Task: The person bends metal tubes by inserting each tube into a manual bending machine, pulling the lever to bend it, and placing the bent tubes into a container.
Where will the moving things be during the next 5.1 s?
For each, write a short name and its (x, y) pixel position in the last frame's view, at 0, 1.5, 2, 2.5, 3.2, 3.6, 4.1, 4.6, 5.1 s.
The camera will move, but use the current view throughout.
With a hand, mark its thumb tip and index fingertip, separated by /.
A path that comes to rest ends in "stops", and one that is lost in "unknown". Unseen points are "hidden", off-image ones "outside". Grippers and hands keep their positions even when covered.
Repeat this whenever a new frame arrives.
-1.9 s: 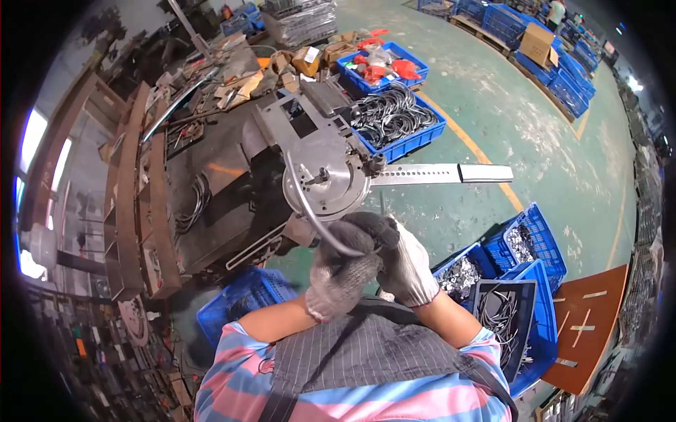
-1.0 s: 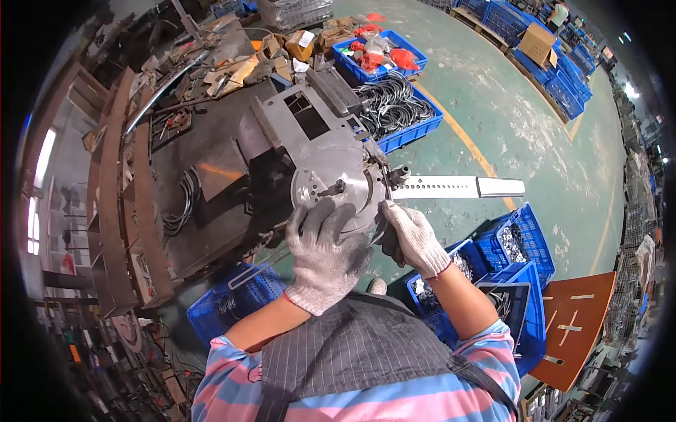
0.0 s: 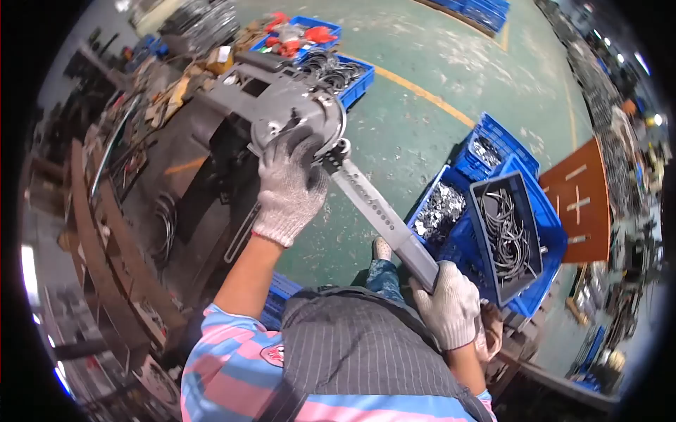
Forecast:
perforated metal bending lever: (389, 224) (404, 90) (404, 90) (404, 90) (404, 90) (404, 90) (404, 90) (408, 103) (416, 152)
curved metal tube: hidden hidden hidden hidden (469, 200) (367, 159) (348, 138) (347, 126) (335, 138)
left hand: (315, 167)/(318, 141) (166, 243)/(159, 246) (156, 232)/(150, 232) (181, 279)/(175, 278) (363, 235)/(358, 194) (363, 192)/(357, 184) (342, 155)/(335, 148) (342, 155)/(331, 145) (329, 157)/(319, 133)
right hand: (425, 279)/(443, 270) (472, 181)/(482, 163) (485, 216)/(495, 209) (497, 212)/(498, 212) (500, 120)/(478, 114) (370, 126)/(359, 142) (340, 108)/(344, 132) (439, 66)/(442, 70) (457, 168)/(468, 166)

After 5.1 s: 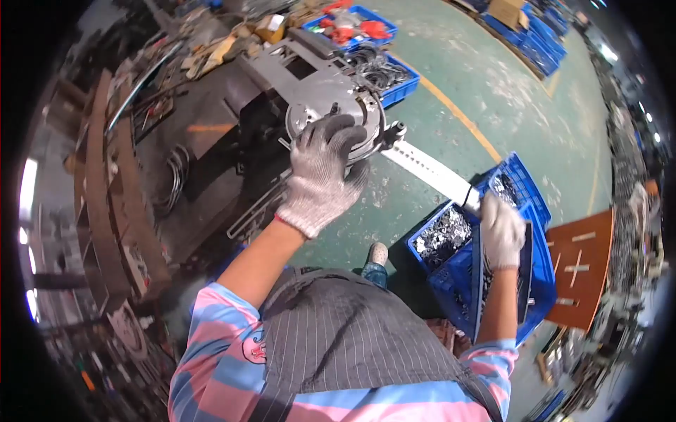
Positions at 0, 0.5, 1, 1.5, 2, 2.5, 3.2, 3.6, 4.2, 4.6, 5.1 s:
perforated metal bending lever: (441, 178) (443, 192) (439, 120) (450, 111) (450, 111) (450, 111) (446, 121) (442, 182) (451, 180) (447, 120) (453, 119)
curved metal tube: (372, 148) (371, 140) (382, 138) (387, 124) (395, 175) (378, 153) (384, 142) (368, 152) (368, 147) (376, 131) (165, 187)
left hand: (360, 164)/(357, 138) (346, 168)/(356, 155) (358, 169)/(363, 154) (415, 168)/(398, 145) (364, 179)/(360, 152) (363, 176)/(359, 161) (367, 170)/(357, 158) (353, 165)/(351, 137) (345, 168)/(347, 156) (366, 177)/(363, 159) (165, 196)/(160, 194)
right hand: (477, 208)/(488, 208) (491, 235)/(496, 223) (491, 119)/(490, 107) (412, 147)/(389, 150) (392, 128)/(382, 147) (383, 118)/(382, 144) (486, 102)/(489, 111) (484, 207)/(488, 211) (498, 214)/(502, 202) (491, 123)/(491, 109) (488, 127)/(499, 105)

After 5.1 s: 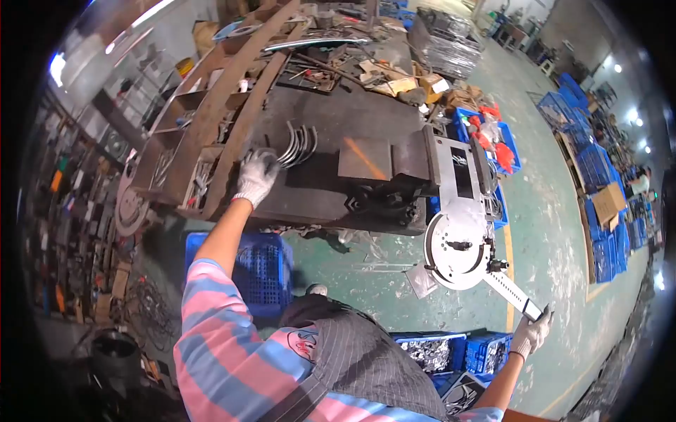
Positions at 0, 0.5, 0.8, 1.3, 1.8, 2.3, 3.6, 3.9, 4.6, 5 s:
perforated metal bending lever: (515, 295) (516, 295) (516, 295) (516, 295) (516, 295) (516, 295) (506, 295) (490, 317) (470, 338) (508, 287)
curved metal tube: hidden hidden hidden hidden outside (468, 325) (474, 293) (471, 298) (472, 291) (477, 291)
left hand: (277, 164)/(273, 156) (282, 154)/(269, 143) (390, 157)/(386, 135) (426, 275)/(434, 266) (456, 324)/(470, 320) (439, 339)/(449, 327) (452, 302)/(460, 291) (453, 299)/(462, 293) (448, 295)/(460, 291) (456, 301)/(463, 293)
right hand: (531, 316)/(549, 306) (452, 401)/(461, 407) (445, 407)/(454, 411) (460, 394)/(458, 397) outside/(493, 421) (491, 306)/(465, 304) (541, 301)/(537, 307) (518, 342)/(514, 346) (476, 386)/(483, 384) (539, 312)/(547, 303)

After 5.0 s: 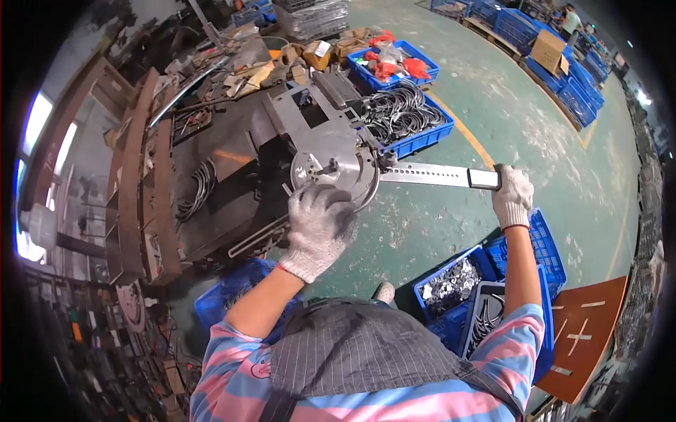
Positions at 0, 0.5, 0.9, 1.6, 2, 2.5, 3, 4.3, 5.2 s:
curved metal tube: (369, 198) (328, 223) (359, 231) (364, 211) (369, 207) (364, 209) (371, 202) (366, 203) hidden
left hand: (353, 221)/(349, 209) (372, 243)/(361, 221) (318, 217)/(303, 196) (350, 224)/(347, 214) (354, 226)/(349, 215) (355, 223)/(348, 211) (356, 222)/(350, 211) (345, 226)/(347, 214) (190, 198)/(185, 195)
right hand: (500, 179)/(502, 164) (377, 230)/(370, 222) (377, 190)/(361, 204) (375, 179)/(371, 197) (377, 177)/(370, 198) (377, 174)/(371, 197) (501, 163)/(503, 167) (503, 183)/(502, 167) (470, 351)/(483, 357)

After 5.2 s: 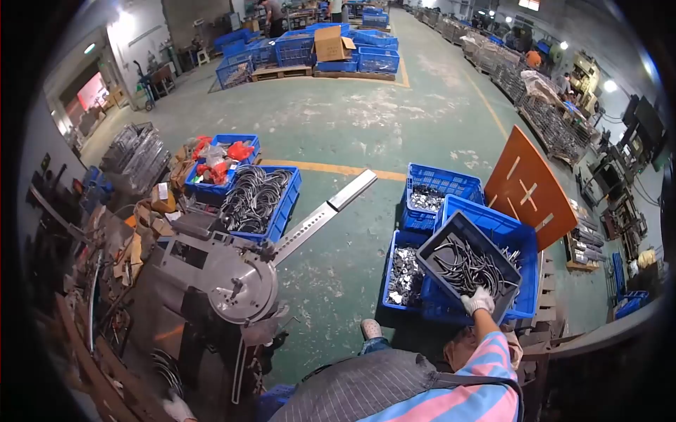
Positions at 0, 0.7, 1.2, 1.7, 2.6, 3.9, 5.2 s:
perforated metal bending lever: (320, 216) (320, 216) (320, 216) (320, 216) (320, 216) (320, 216) (358, 278)
curved metal tube: hidden hidden hidden hidden (285, 289) (284, 291) (273, 296)
left hand: (170, 389)/(164, 390) (192, 343)/(179, 332) (325, 335)/(321, 313) (365, 316)/(362, 298) (288, 310)/(280, 305) (285, 308)/(273, 301) (270, 318)/(267, 308)
right hand: (463, 295)/(476, 287) (470, 279)/(473, 278) (513, 275)/(515, 280) (470, 239)/(465, 223) (272, 260)/(285, 286) (275, 268)/(283, 289) (405, 280)/(400, 270)

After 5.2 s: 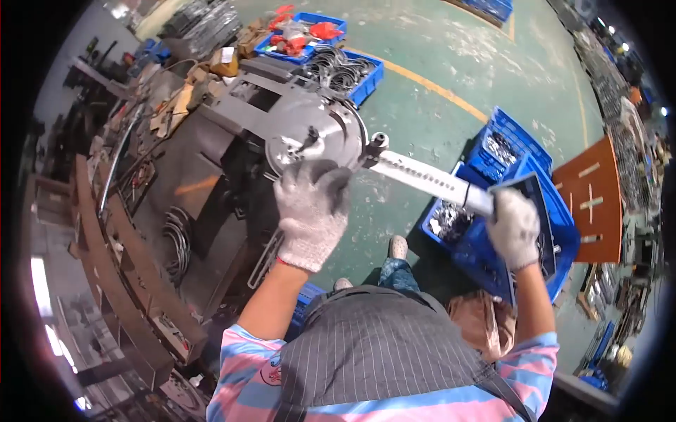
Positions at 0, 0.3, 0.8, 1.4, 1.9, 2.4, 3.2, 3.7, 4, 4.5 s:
perforated metal bending lever: (444, 185) (418, 104) (425, 96) (425, 96) (425, 96) (425, 96) (434, 126) (422, 218) (436, 121) (429, 95)
curved metal tube: (357, 162) (364, 151) (382, 171) (374, 171) (373, 169) (369, 165) (370, 162) (359, 164) (362, 159) (202, 208)
left hand: (342, 190)/(344, 175) (346, 187)/(348, 170) (424, 202)/(408, 185) (373, 215)/(370, 194) (369, 192)/(362, 184) (363, 188)/(351, 179) (361, 185)/(355, 170) (346, 185)/(346, 170) (348, 187)/(349, 174) (214, 242)/(207, 236)
right hand: (494, 208)/(494, 195) (468, 85)/(460, 77) (419, 184)/(403, 189) (367, 138)/(367, 157) (369, 139)/(370, 166) (361, 127)/(365, 156) (469, 106)/(473, 112) (470, 274)/(478, 261) (494, 116)/(493, 113) (463, 85)/(461, 68)

